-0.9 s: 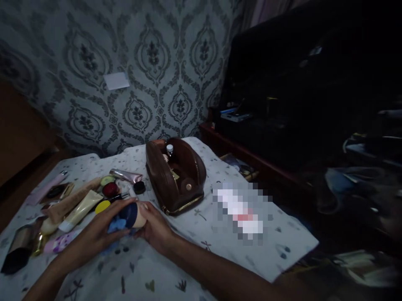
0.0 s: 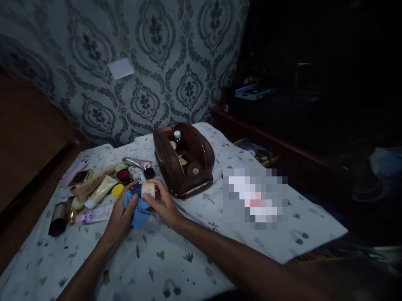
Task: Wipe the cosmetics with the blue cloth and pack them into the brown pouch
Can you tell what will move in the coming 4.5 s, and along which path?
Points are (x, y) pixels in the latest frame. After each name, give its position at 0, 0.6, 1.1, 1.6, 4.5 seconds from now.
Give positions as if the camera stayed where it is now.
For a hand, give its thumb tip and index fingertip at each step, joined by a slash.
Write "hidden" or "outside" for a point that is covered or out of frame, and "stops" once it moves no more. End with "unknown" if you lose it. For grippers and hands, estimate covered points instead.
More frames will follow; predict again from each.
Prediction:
blue cloth: (136, 211) (137, 214) (133, 214) (133, 216) (129, 226)
peach jar with navy lid: (144, 191) (147, 191) (143, 191) (143, 194) (136, 206)
left hand: (137, 193)/(137, 183) (142, 204)/(139, 180) (138, 201)/(135, 180) (140, 201)/(137, 183) (129, 188)/(134, 192)
right hand: (141, 196)/(146, 184) (149, 186)/(148, 181) (145, 191)/(146, 178) (143, 191)/(145, 185) (125, 224)/(134, 190)

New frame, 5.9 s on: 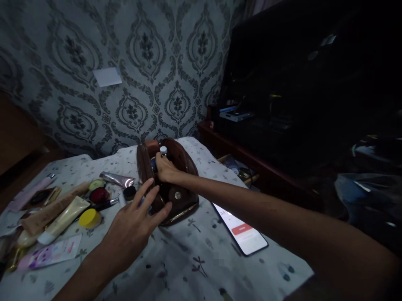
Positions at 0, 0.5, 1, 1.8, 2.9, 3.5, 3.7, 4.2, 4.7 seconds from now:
blue cloth: hidden hidden (148, 206) (147, 206) (147, 207) (148, 207) (148, 208) (148, 207) (149, 214)
peach jar with navy lid: (155, 164) (157, 173) (159, 171) hidden (162, 172) (161, 173) (164, 173) stops
left hand: (140, 216)/(169, 203) (140, 217)/(169, 203) (140, 216)/(169, 202) (138, 217)/(169, 202) (139, 220)/(169, 204) (137, 220)/(169, 204) (140, 221)/(169, 204) (141, 221)/(169, 207) (137, 224)/(167, 206)
right hand: (156, 176)/(154, 161) (160, 183)/(157, 175) (160, 177)/(159, 168) unknown

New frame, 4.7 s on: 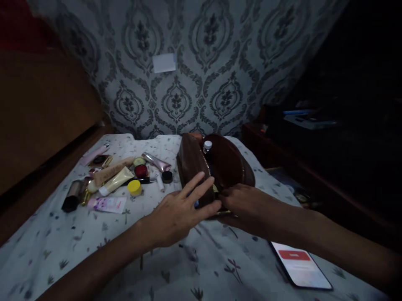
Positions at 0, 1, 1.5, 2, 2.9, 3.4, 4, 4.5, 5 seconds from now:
blue cloth: (196, 203) (133, 176) (144, 164) (136, 171) (148, 209) (142, 212) (145, 210) (146, 215) (142, 214)
red jar with gold lid: (141, 171) (141, 171) (143, 171) (144, 165) (169, 204) (155, 211) (158, 204) (160, 198) (169, 202)
left hand: (182, 207)/(217, 202) (137, 172)/(135, 169) (149, 171)/(142, 167) (151, 169)/(145, 161) (149, 202)/(155, 192) (146, 194)/(153, 189) (161, 219)/(157, 196) (161, 218)/(160, 212) (155, 208)/(155, 209)
right hand: (221, 214)/(220, 214) (151, 220)/(146, 220) (154, 221)/(148, 218) (156, 213)/(154, 207) (155, 215)/(165, 198) (153, 223)/(155, 203) (160, 208)/(160, 193) (156, 213)/(165, 188) (164, 209)/(166, 191)

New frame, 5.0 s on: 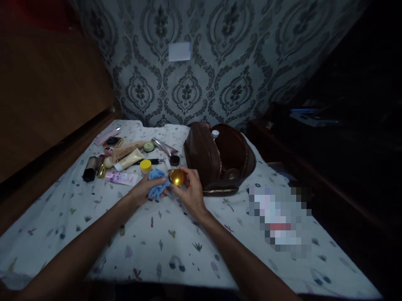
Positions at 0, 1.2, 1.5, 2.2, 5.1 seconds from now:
blue cloth: (156, 184) (160, 178) (166, 169) (215, 172) (192, 151)
red jar with gold lid: (178, 178) (175, 178) (185, 171) (231, 125) (212, 151)
brown leather pouch: (219, 159) (219, 159) (219, 159) (219, 159) (211, 165)
left hand: (169, 178)/(166, 182) (169, 178)/(167, 176) (180, 167)/(174, 173) (222, 171)/(225, 171) (204, 150)/(210, 148)
right hand: (175, 182)/(177, 167) (167, 187)/(172, 170) (177, 180)/(182, 157) (226, 132)/(234, 120) (215, 166)/(213, 157)

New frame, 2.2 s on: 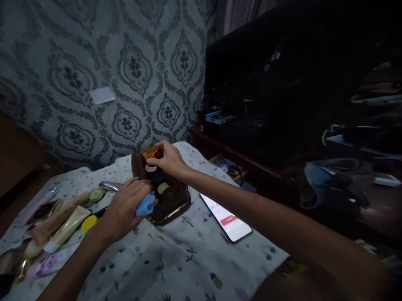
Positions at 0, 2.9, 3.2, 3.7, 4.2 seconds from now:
blue cloth: (146, 205) (139, 182) (138, 179) (140, 167) (143, 165)
red jar with gold lid: (151, 153) (156, 176) stops
left hand: (152, 201)/(156, 199) (150, 177)/(155, 172) (150, 170)/(155, 167) (139, 166)/(142, 168) (139, 169)/(143, 168)
right hand: (148, 160)/(153, 147) (161, 190)/(160, 180) (159, 190)/(160, 180) unknown

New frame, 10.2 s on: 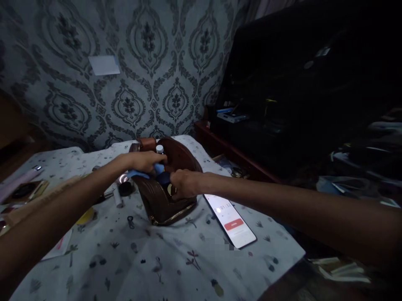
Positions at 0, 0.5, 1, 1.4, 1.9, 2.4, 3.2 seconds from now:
blue cloth: (150, 171) (149, 168) hidden hidden hidden (158, 157) (147, 165)
left hand: (152, 171)/(164, 166) (155, 154)/(158, 153) (158, 163)/(158, 158) (156, 163)/(155, 159) (157, 163)/(157, 158) (152, 159)/(160, 160) (146, 163)/(154, 161)
right hand: (173, 200)/(173, 185) (167, 165)/(164, 156) (158, 155)/(158, 150) (155, 153)/(158, 148) (158, 155)/(159, 149) (160, 167)/(159, 158) (164, 183)/(159, 176)

